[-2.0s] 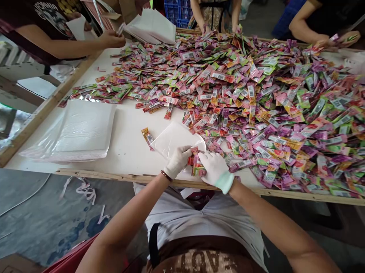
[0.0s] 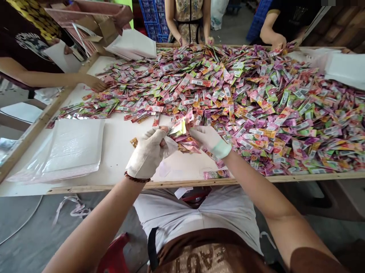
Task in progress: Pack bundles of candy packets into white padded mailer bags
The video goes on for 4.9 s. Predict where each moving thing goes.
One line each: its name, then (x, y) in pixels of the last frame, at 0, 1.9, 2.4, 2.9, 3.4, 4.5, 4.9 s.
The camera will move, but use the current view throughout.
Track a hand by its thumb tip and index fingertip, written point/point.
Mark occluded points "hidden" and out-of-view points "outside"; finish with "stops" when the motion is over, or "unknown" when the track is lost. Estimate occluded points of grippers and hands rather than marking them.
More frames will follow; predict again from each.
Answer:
white padded mailer bag: (170, 144) (175, 172) (176, 183) (176, 180) (175, 182) (121, 135) (99, 93)
left hand: (169, 130)/(166, 131) (173, 215)/(173, 225) (170, 228)/(170, 233) (161, 211)/(160, 219) (147, 206)/(148, 194) (135, 147)/(135, 141) (196, 131)/(195, 124)
right hand: (187, 131)/(194, 139) (189, 217)/(178, 213) (156, 179)/(152, 168) (162, 235)/(166, 235) (216, 188)/(205, 183) (187, 153)/(182, 142) (204, 141)/(209, 130)

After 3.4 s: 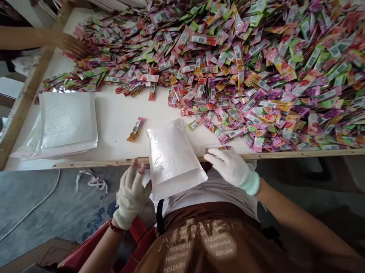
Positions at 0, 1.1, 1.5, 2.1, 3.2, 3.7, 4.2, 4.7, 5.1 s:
white padded mailer bag: (174, 158) (103, 105) (58, 42) (58, 42) (58, 42) (58, 42) hidden hidden hidden
bundle of pink and purple candy packets: hidden hidden hidden hidden hidden (209, 129) (219, 131) (223, 123) (215, 127)
small bunch of candy packets: hidden hidden hidden hidden hidden (157, 130) (172, 129) (166, 116) (177, 132)
left hand: (147, 179)/(147, 168) (117, 117)/(120, 112) (196, 101)/(194, 94) (170, 122)/(167, 120) (179, 114)/(178, 111) (159, 136)/(153, 136) (175, 135)/(170, 133) (168, 122)/(164, 109) (180, 138)/(176, 137)
right hand: (216, 163)/(206, 159) (185, 126)/(180, 115) (206, 115)/(211, 104) (212, 111)/(212, 117) (183, 127)/(181, 121) (211, 135)/(214, 131) (217, 140)/(216, 130) (221, 126)/(219, 121) (217, 131)/(217, 124)

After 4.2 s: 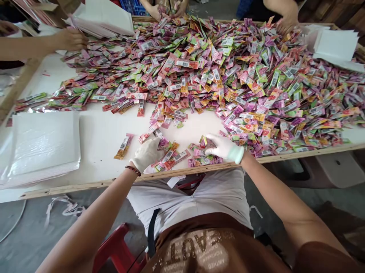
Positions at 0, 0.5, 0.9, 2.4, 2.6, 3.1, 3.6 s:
bundle of pink and purple candy packets: (206, 143) (210, 135) (203, 138) (164, 131) (164, 128) (162, 139) hidden
small bunch of candy packets: (162, 143) (154, 132) (167, 146) (148, 130) (145, 153) (150, 156) hidden
left hand: (165, 149)/(159, 148) (157, 137)/(153, 126) (170, 152)/(166, 151) (147, 136)/(145, 134) (139, 152)/(148, 148) (143, 157)/(148, 154) unknown
right hand: (205, 151)/(204, 142) (208, 138)/(205, 133) (206, 142)/(205, 136) (168, 141)/(163, 134) (165, 134)/(165, 132) (165, 142)/(165, 135) unknown

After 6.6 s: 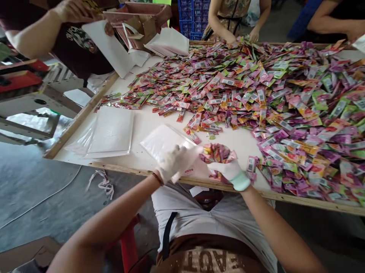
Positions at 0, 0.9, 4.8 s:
white padded mailer bag: (168, 147) (171, 144) (208, 178)
left hand: (190, 160)/(191, 158) (196, 152)/(198, 151) (192, 188)/(193, 196)

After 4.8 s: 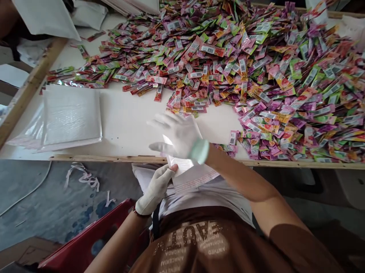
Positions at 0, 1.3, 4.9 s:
white padded mailer bag: (188, 155) (183, 153) (147, 9)
left hand: (174, 167)/(176, 175) (162, 181)/(170, 175) (194, 128)/(188, 117)
right hand: (155, 146)/(153, 129) (209, 170)/(199, 169) (259, 130)/(277, 116)

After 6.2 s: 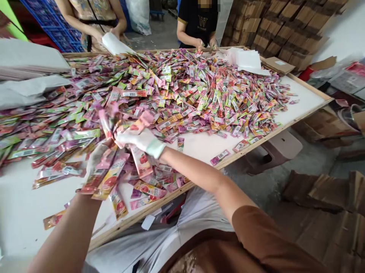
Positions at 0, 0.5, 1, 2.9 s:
scooped heap of candy packets: (123, 148) (146, 175) (109, 146) (133, 161)
right hand: (114, 134)/(115, 139) (174, 174)/(173, 164) (143, 137)/(140, 117) (190, 128)/(189, 126)

